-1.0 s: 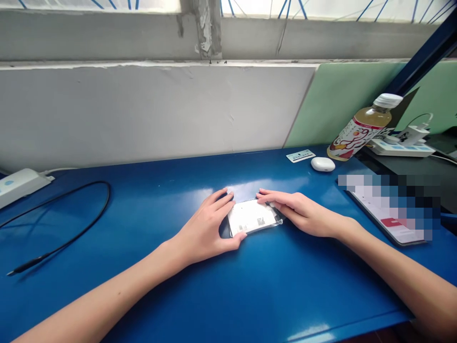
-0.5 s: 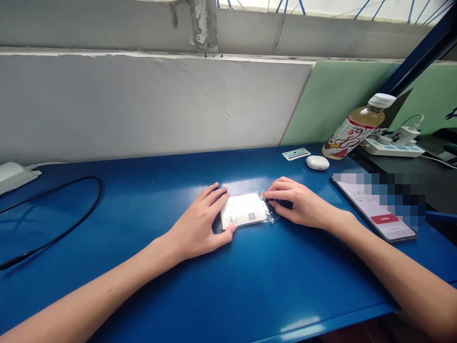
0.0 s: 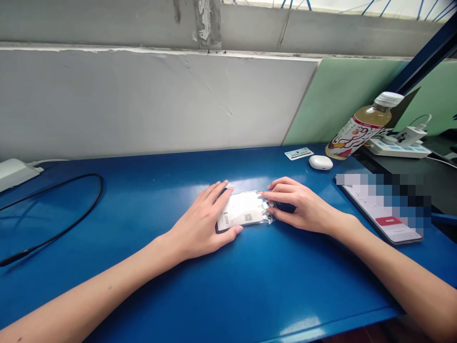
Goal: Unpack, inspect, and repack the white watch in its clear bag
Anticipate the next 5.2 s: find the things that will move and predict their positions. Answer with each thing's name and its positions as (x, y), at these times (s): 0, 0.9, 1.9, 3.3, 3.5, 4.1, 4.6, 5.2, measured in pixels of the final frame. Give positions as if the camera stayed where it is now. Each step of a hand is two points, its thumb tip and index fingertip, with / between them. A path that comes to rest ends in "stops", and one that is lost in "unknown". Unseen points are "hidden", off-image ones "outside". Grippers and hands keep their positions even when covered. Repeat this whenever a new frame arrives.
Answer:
white wristwatch: hidden hidden (263, 202) (270, 188) (274, 183) (300, 156) (284, 175) (285, 185)
left hand: (238, 229)/(233, 190) (239, 227)/(240, 198) (238, 222)/(237, 196) (237, 227)/(233, 198) (237, 228)/(233, 197) (238, 235)/(236, 196) (240, 231)/(236, 196) (247, 222)/(246, 185)
right hand: (269, 210)/(256, 198) (260, 220)/(253, 212) (265, 212)/(252, 199) (276, 189)/(266, 186) (281, 185)/(270, 181) (307, 160)/(295, 150) (287, 182)/(282, 163) (273, 204)/(274, 185)

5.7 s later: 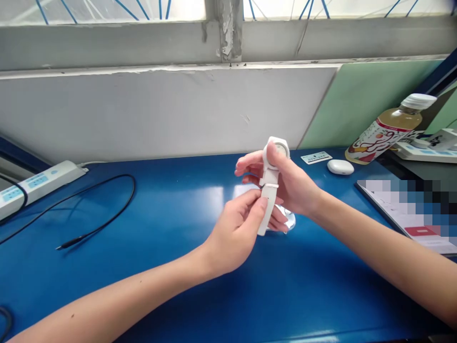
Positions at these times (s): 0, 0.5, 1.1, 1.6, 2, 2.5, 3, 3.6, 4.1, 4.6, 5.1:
white wristwatch: (276, 157) (257, 171) (261, 164) (263, 166) (271, 155) (255, 171) (263, 179) (264, 180) (264, 187) (295, 200) (288, 200)
left hand: (274, 197)/(285, 214) (270, 201)/(284, 222) (266, 194)/(274, 202) (269, 196)/(284, 216) (269, 198)/(273, 194) (272, 194)/(277, 198) (280, 201)/(287, 217) (277, 198)/(283, 217) (257, 202)/(267, 198) (268, 232)/(267, 196) (263, 224)/(263, 199)
right hand: (269, 138)/(242, 168) (257, 149)/(228, 165) (256, 148)/(254, 160) (255, 151)/(238, 153) (272, 139)/(261, 144) (251, 149)/(256, 164) (250, 157)/(241, 160) (255, 162)/(242, 157) (278, 182)/(265, 177) (300, 201)/(295, 194) (295, 199)/(289, 200)

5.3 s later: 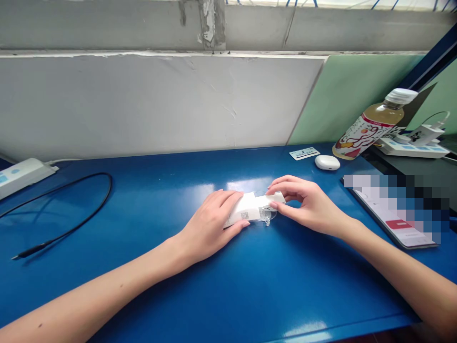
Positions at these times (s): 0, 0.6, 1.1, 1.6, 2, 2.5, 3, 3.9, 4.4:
white wristwatch: (270, 200) (263, 203) (260, 205) hidden hidden hidden hidden hidden hidden
right hand: (273, 203)/(267, 200) (273, 203)/(270, 195) (273, 207)/(261, 200) (273, 221)/(253, 192) (278, 199)/(268, 192) (264, 219)/(251, 204) stops

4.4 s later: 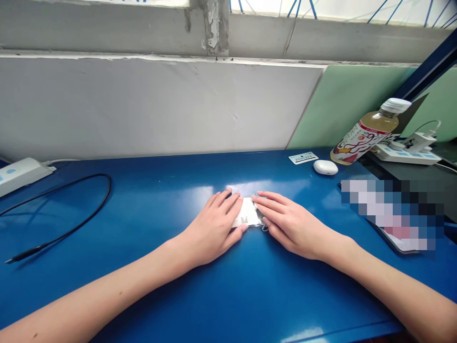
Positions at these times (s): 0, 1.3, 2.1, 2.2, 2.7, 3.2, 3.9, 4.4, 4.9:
clear plastic bag with white card and round tag: (245, 212) (245, 211) (245, 212) (245, 212) (250, 221) (260, 219) stops
left hand: (246, 226)/(246, 202) (246, 225)/(249, 204) (247, 226)/(251, 203) (247, 225)/(250, 203) (246, 236)/(258, 206) (242, 222)/(243, 215) (228, 207)/(236, 206) (237, 219)/(242, 212) (250, 242)/(245, 193)
right hand: (266, 222)/(251, 207) (267, 223)/(258, 231) (263, 219)/(251, 224) (265, 216)/(251, 217) (271, 213)/(262, 209) (270, 197)/(264, 193) (267, 198)/(263, 195) (273, 236)/(261, 195) (268, 246)/(258, 193)

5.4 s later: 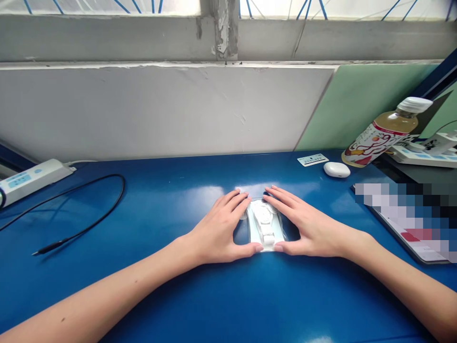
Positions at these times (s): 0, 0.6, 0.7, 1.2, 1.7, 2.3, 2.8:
clear plastic bag with white card and round tag: (266, 226) (265, 226) (266, 226) (264, 224) (264, 223) (257, 221) (258, 220)
left hand: (260, 250)/(255, 200) (261, 249)/(257, 203) (260, 249)/(257, 202) (257, 246)/(251, 198) (255, 244)/(250, 196) (260, 251)/(256, 207) (255, 233)/(255, 205)
right hand: (276, 249)/(262, 197) (273, 243)/(258, 202) (274, 244)/(260, 201) (280, 249)/(266, 195) (279, 243)/(268, 194) (283, 223)/(271, 207) (282, 235)/(269, 201)

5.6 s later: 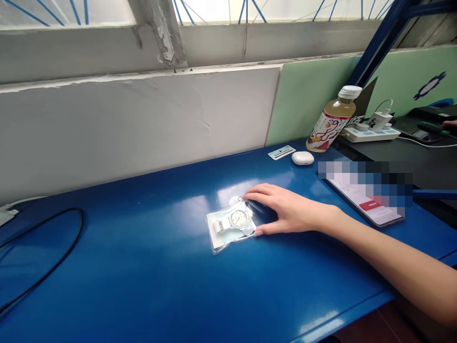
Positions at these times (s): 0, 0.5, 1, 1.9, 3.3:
clear plastic bag with white card and round tag: (231, 228) (231, 228) (232, 227) (232, 224) (234, 218)
right hand: (258, 238)/(242, 200) (258, 238)/(242, 200) (258, 238)/(242, 201) (258, 239)/(244, 198) (251, 206)/(245, 198)

